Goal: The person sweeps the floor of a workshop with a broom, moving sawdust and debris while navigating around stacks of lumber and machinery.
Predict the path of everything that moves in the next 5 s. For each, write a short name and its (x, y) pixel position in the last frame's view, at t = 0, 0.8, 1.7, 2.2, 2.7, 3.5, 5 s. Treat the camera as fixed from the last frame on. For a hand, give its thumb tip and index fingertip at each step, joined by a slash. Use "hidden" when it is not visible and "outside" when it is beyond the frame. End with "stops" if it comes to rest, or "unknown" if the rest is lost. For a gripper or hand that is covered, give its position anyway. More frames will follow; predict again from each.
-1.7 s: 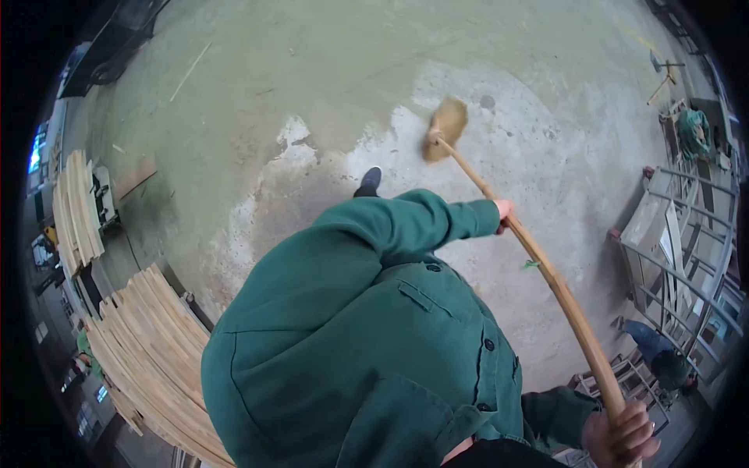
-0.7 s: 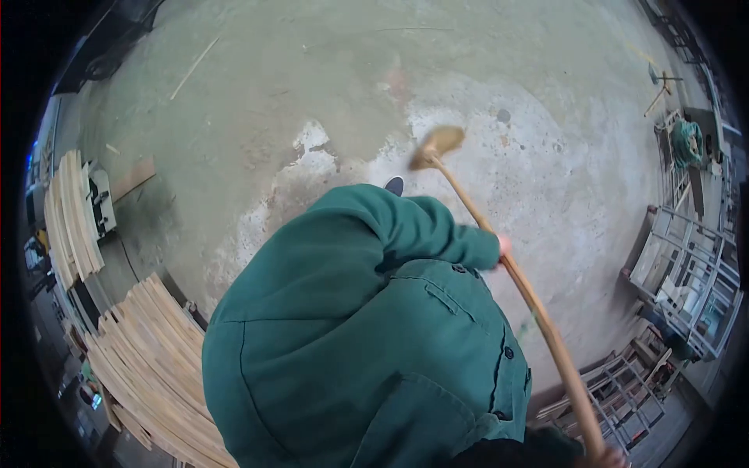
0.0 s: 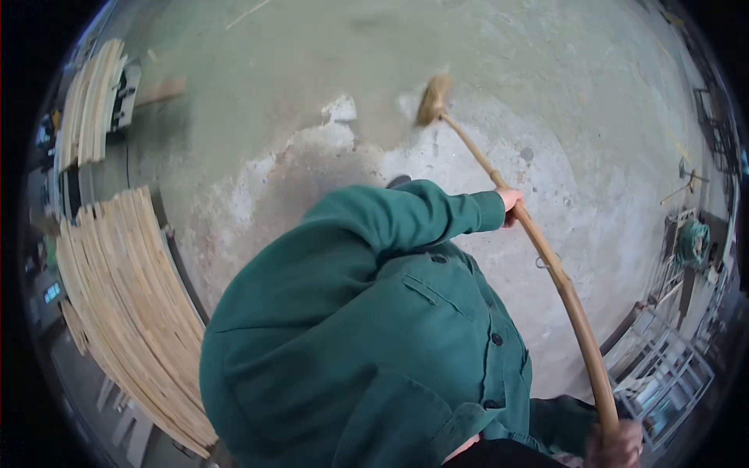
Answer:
long wooden-handled straw broom: (528, 223) (539, 186) (502, 131) (278, 143) (204, 87) (210, 90) hidden
left hand: (524, 203)/(521, 207) (518, 153)/(515, 156) (488, 104)/(490, 113) (316, 124)/(313, 132) (257, 86)/(259, 91) (252, 84)/(252, 90) unknown
right hand: outside (681, 380)/(684, 373) (693, 328)/(688, 327) unknown

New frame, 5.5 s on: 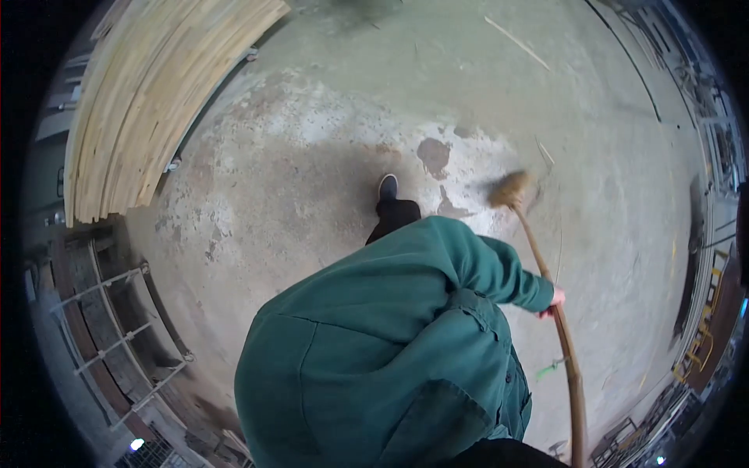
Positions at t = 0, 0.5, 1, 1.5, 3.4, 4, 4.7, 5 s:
long wooden-handled straw broom: hidden (392, 82) (361, 17) (368, 19) (426, 84) (453, 105) (484, 133) (361, 48)

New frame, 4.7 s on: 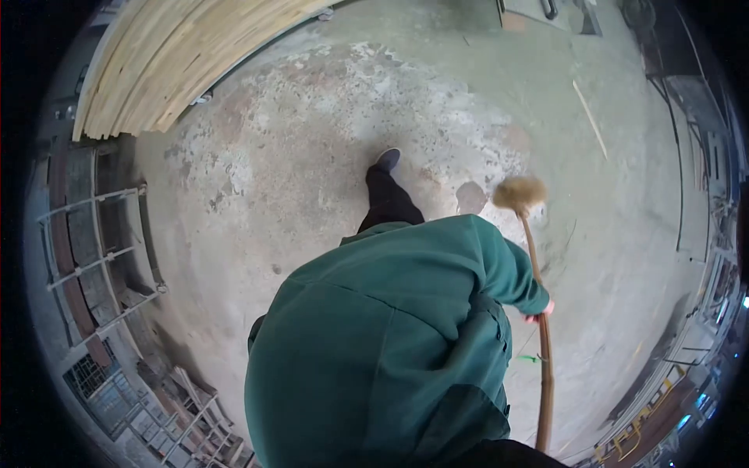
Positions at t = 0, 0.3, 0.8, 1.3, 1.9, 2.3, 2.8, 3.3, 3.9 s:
long wooden-handled straw broom: (545, 335) (521, 267) outside outside outside outside outside outside outside
left hand: (544, 317)/(537, 320) (529, 259)/(523, 267) (346, 11)/(344, 15) outside outside outside outside outside outside
right hand: (596, 462)/(595, 446) outside/(628, 458) outside unknown

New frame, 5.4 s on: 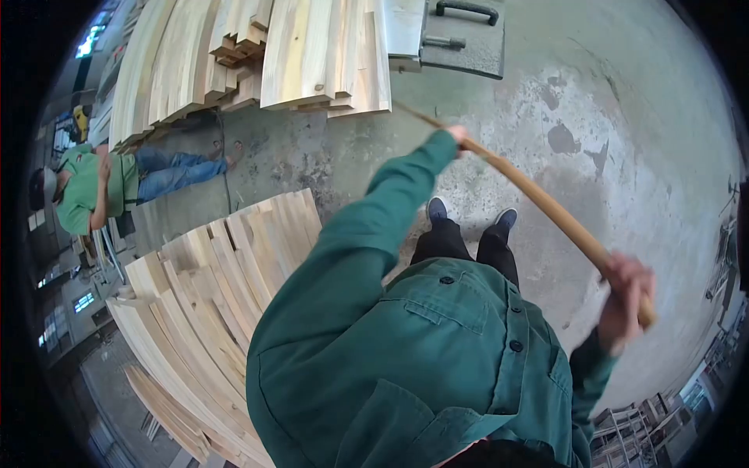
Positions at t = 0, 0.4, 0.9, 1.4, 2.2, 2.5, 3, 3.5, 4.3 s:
long wooden-handled straw broom: (489, 157) (576, 232) (440, 207) (516, 304) (599, 317) (530, 286) (535, 281) (550, 263) (565, 262)
left hand: (466, 131)/(466, 143) (573, 188)/(570, 197) (423, 173)/(419, 182) (525, 254)/(522, 260) (597, 271)/(591, 278) (500, 243)/(501, 249) (507, 237)/(508, 245) (527, 209)/(531, 222) (538, 222)/(541, 227)
right hand: (637, 283)/(629, 284) outside (600, 323)/(596, 320) unknown

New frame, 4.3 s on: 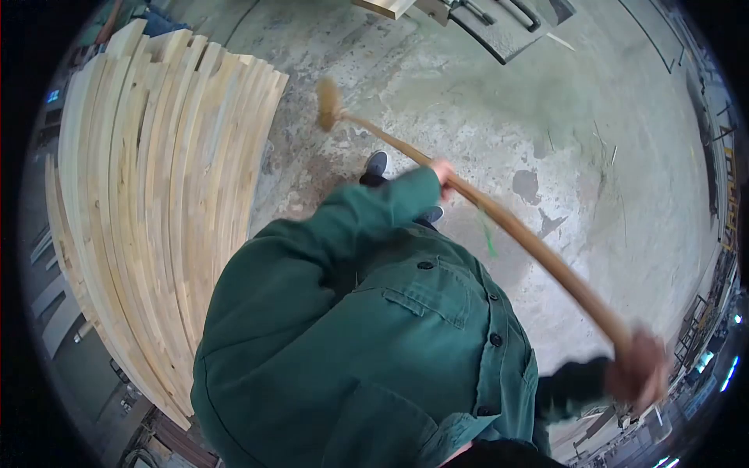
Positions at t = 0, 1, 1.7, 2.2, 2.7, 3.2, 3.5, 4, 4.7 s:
long wooden-handled straw broom: (468, 192) (530, 243) (586, 188) (641, 108) (638, 94) (629, 74) (646, 69) (654, 85) (677, 127)
left hand: (461, 175)/(461, 182) (498, 217)/(494, 221) (554, 159)/(550, 164) (599, 99)/(596, 102) (579, 72)/(580, 76) (577, 60)/(577, 64) (610, 66)/(608, 69) (620, 85)/(619, 88) (648, 126)/(646, 129)
right hand: (647, 379)/(642, 371) (644, 381)/(641, 382) (659, 334)/(663, 337) (719, 197)/(716, 201) (708, 151)/(705, 155) (696, 128)/(693, 130) (717, 153)/(717, 157) (727, 150)/(724, 150) unknown

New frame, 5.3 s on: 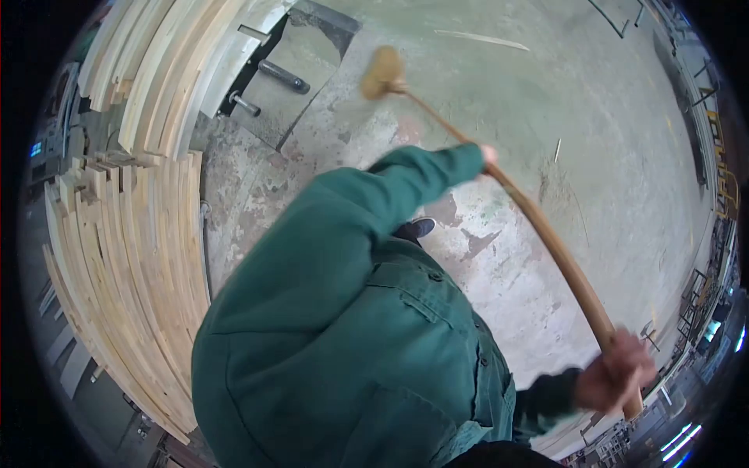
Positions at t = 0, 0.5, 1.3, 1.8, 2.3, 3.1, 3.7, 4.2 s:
long wooden-handled straw broom: (507, 184) (505, 305) (535, 353) (573, 305) (583, 327) (594, 355) (619, 332) (624, 124)
left hand: (487, 166)/(483, 171) (507, 261)/(500, 271) (530, 305)/(522, 309) (561, 271)/(555, 279) unknown
right hand: (640, 368)/(628, 372) outside outside (604, 467)/(598, 464) unknown

